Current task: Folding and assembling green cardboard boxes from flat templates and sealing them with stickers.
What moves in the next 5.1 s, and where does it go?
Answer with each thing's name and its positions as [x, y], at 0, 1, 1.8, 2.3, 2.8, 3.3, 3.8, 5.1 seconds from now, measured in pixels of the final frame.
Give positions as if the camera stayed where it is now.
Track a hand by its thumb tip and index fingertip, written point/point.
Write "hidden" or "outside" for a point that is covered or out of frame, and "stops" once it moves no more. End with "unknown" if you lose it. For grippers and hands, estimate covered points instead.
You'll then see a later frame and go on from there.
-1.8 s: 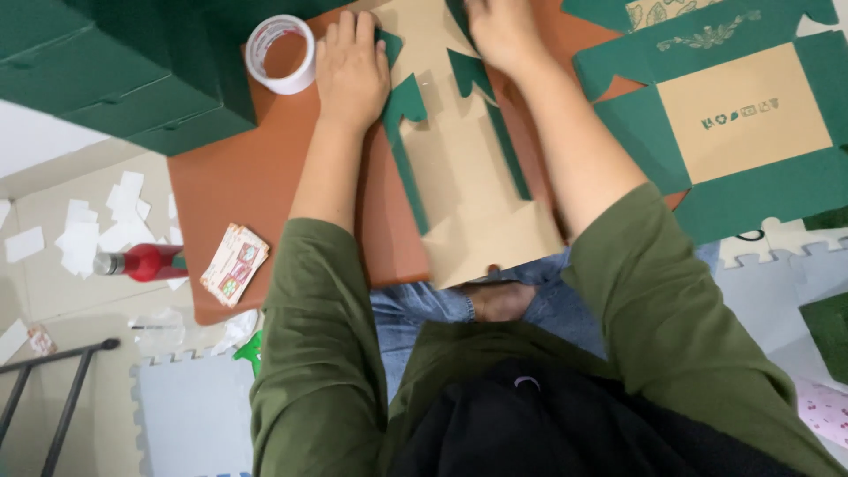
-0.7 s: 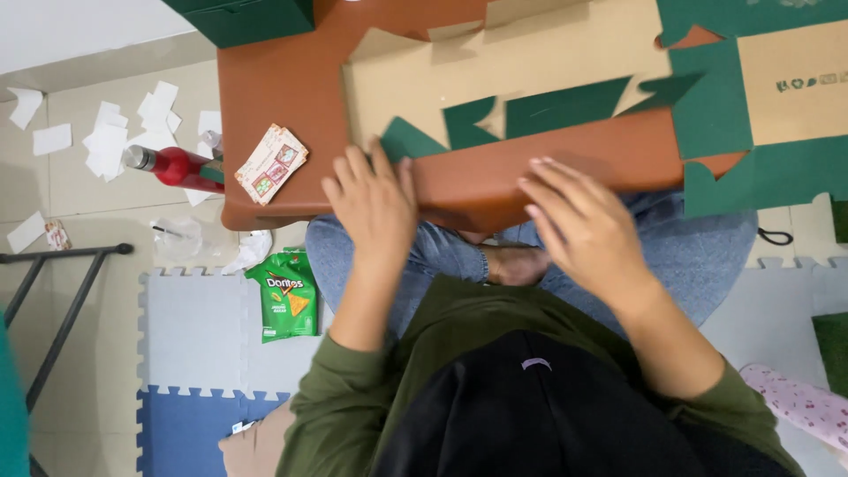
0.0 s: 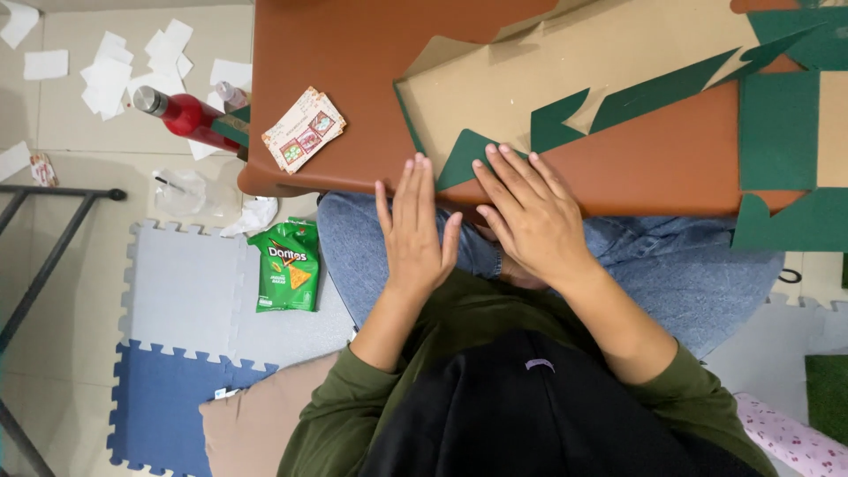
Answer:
green cardboard box with leaf-patterned lid: [570, 82] [562, 88] [586, 73] [562, 71] [545, 76] stops
left hand: [459, 210]/[426, 162] [429, 175]/[446, 142] [447, 134]/[455, 107] [430, 156]/[416, 153] [585, 138]/[593, 104] [586, 133]/[575, 148] [584, 131]/[571, 146] [574, 155]/[591, 171]
right hand: [476, 206]/[471, 163] [448, 209]/[450, 169] [462, 227]/[451, 184] [751, 114]/[819, 50] [707, 173]/[688, 161] [673, 153]/[669, 154] [672, 151]/[668, 157] [710, 143]/[665, 130]

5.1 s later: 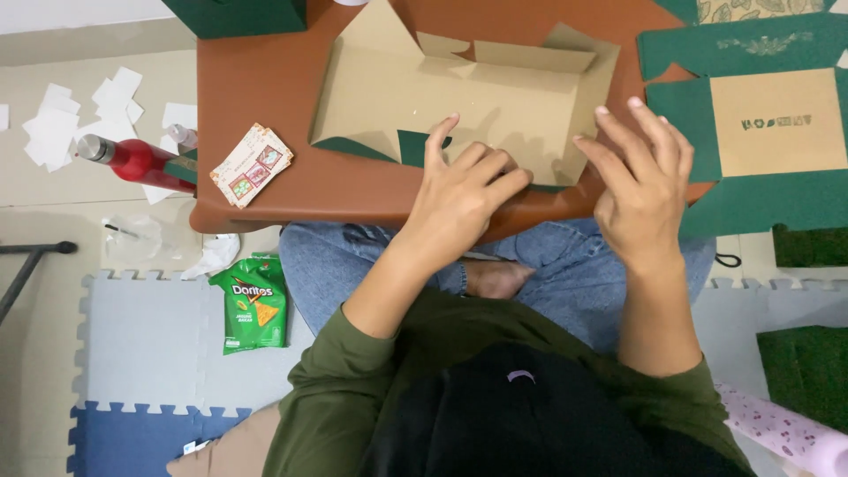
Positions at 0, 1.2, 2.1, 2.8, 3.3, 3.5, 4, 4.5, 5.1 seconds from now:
green cardboard box with leaf-patterned lid: [464, 103] [482, 100] [495, 110] [496, 110] [491, 105] stops
left hand: [502, 169]/[519, 182] [457, 245]/[438, 223] [434, 218]/[421, 224] [448, 201]/[435, 212] [458, 193]/[445, 179] [457, 194]/[447, 193] [454, 190]/[447, 184] [455, 191]/[448, 185] [457, 194]/[452, 189]
right hand: [616, 149]/[578, 141] [464, 240]/[445, 223] [477, 184]/[475, 189] [472, 181]/[473, 187] [476, 178]/[469, 177] [490, 173]/[481, 149] [571, 138]/[554, 124] [536, 147]/[522, 149] [510, 150]/[491, 144]

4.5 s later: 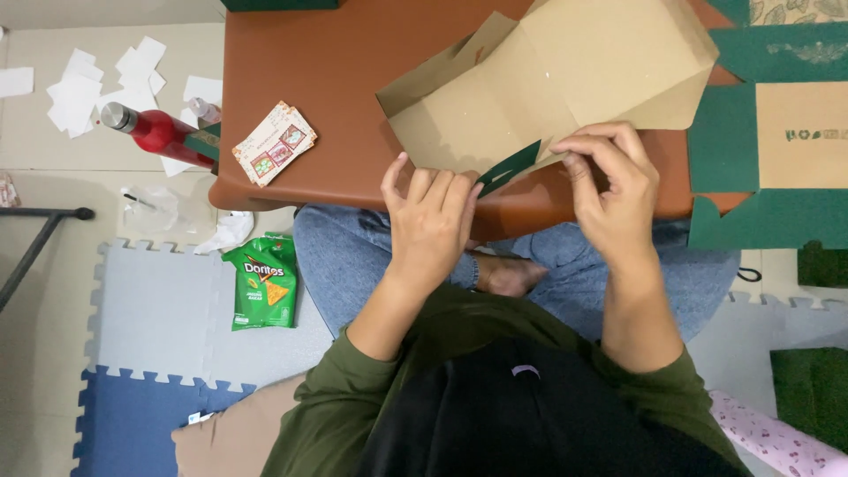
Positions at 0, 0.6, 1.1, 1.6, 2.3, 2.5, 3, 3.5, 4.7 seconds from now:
green cardboard box with leaf-patterned lid: [533, 93] [527, 92] [527, 89] [525, 88] [499, 111] [512, 111] [552, 104] [518, 98] [525, 103]
left hand: [478, 185]/[472, 179] [480, 188]/[475, 183] [481, 189]/[476, 184] [482, 191]/[478, 187] [429, 183]/[431, 149] [457, 206]/[454, 167] [500, 197]/[519, 198] [421, 122]/[427, 120] [480, 152]/[492, 151]
right hand: [568, 145]/[553, 147] [540, 147]/[522, 140] [542, 148]/[517, 142] [540, 150]/[511, 160] [555, 153]/[530, 160] [607, 131]/[577, 104] [525, 212]/[525, 196] [537, 200]/[534, 190] [534, 197]/[529, 189]

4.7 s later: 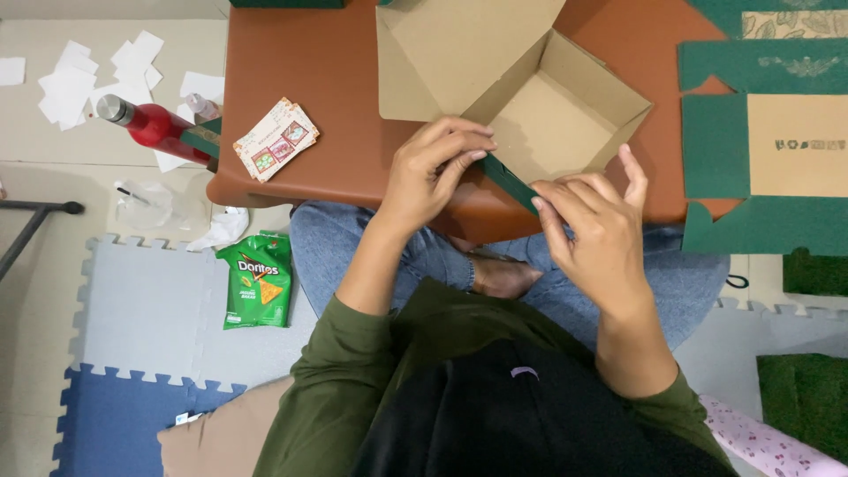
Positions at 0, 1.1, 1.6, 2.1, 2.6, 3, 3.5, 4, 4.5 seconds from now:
green cardboard box with leaf-patterned lid: [530, 103] [549, 86] [537, 105] [537, 84] stops
small printed sticker card: [276, 139] [276, 139] [276, 139] [276, 139] [273, 137] [272, 136] [302, 139] [536, 99] [528, 117]
left hand: [487, 150]/[499, 149] [484, 91]/[488, 54] [482, 80]/[489, 61] [362, 127]/[365, 102] [276, 178]/[263, 161] [253, 165]/[262, 165] [277, 161]/[285, 151] [491, 93]/[497, 118] [482, 123]/[483, 147]
right hand: [538, 195]/[533, 187] [624, 47]/[609, 34] [603, 59]/[586, 54] [668, 65]/[655, 37] [310, 146]/[275, 121] [299, 141]/[286, 138] [318, 151]/[307, 138] [570, 101]/[581, 124] [583, 130]/[569, 147]

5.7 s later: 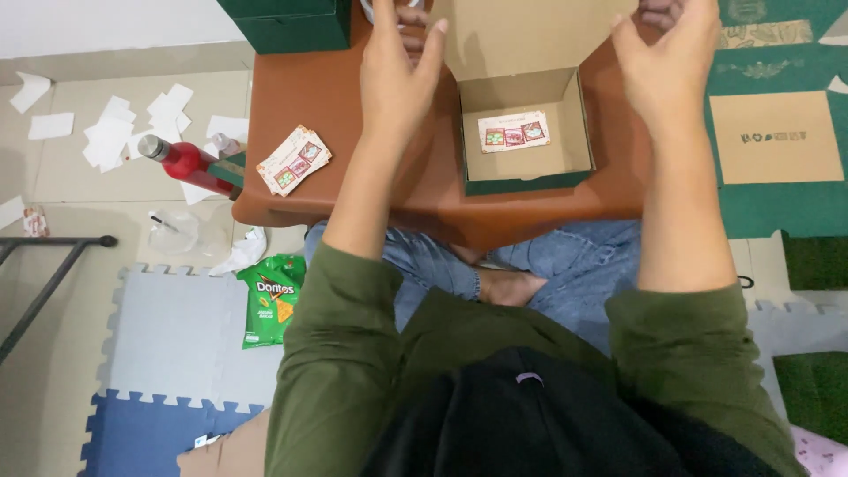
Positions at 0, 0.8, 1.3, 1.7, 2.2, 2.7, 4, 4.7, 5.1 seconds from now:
green cardboard box with leaf-patterned lid: [523, 103] [530, 124] [528, 127] [528, 122] [530, 118] [529, 125] [370, 79] [345, 73] [315, 74]
left hand: [442, 31]/outside [454, 148]/[461, 103] [463, 160]/[462, 108] [461, 154]/[464, 105] [470, 174]/[467, 152] [473, 179]/[470, 166] [323, 117]/[319, 122] [297, 109]/[298, 117] [267, 108]/[266, 115]
right hand: [621, 21]/outside [620, 133]/[591, 94] [595, 160]/[586, 110] [600, 150]/[591, 111] [584, 168]/[595, 145] [581, 170]/[590, 161] [427, 116]/[418, 108] [405, 103]/[392, 98] [375, 102]/[362, 97]

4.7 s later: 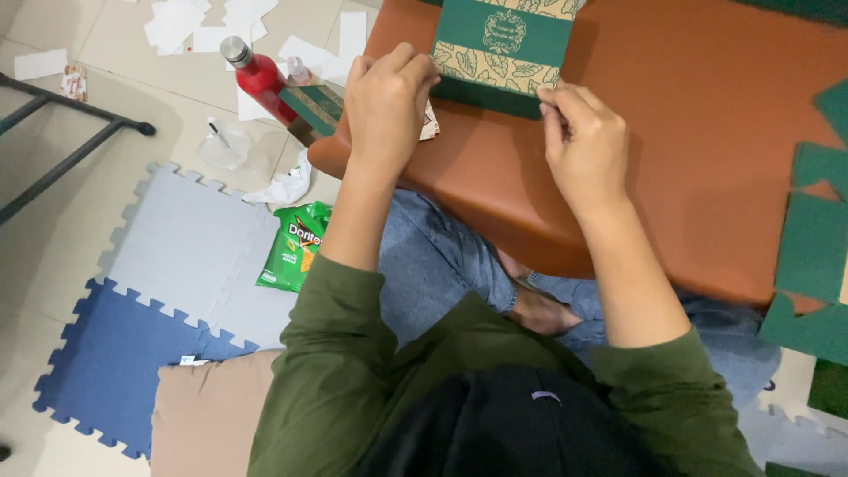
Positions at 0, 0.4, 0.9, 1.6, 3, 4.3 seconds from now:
green cardboard box with leaf-patterned lid: [501, 46] [468, 36] [452, 41] [424, 25] [468, 18] [468, 18]
flat green cardboard box template: [816, 238] [816, 238] [816, 238] [816, 238] [816, 238] [831, 271]
left hand: [431, 68]/[430, 77] [401, 56]/[397, 63] [408, 142]/[367, 75] [376, 120]/[406, 80] [663, 226]/[692, 181] [777, 306]/[818, 236]
right hand: [552, 103]/[541, 92] [518, 89]/[508, 79] [502, 90]/[493, 77] [474, 76]/[463, 64] [707, 301]/[741, 264] [824, 336]/outside

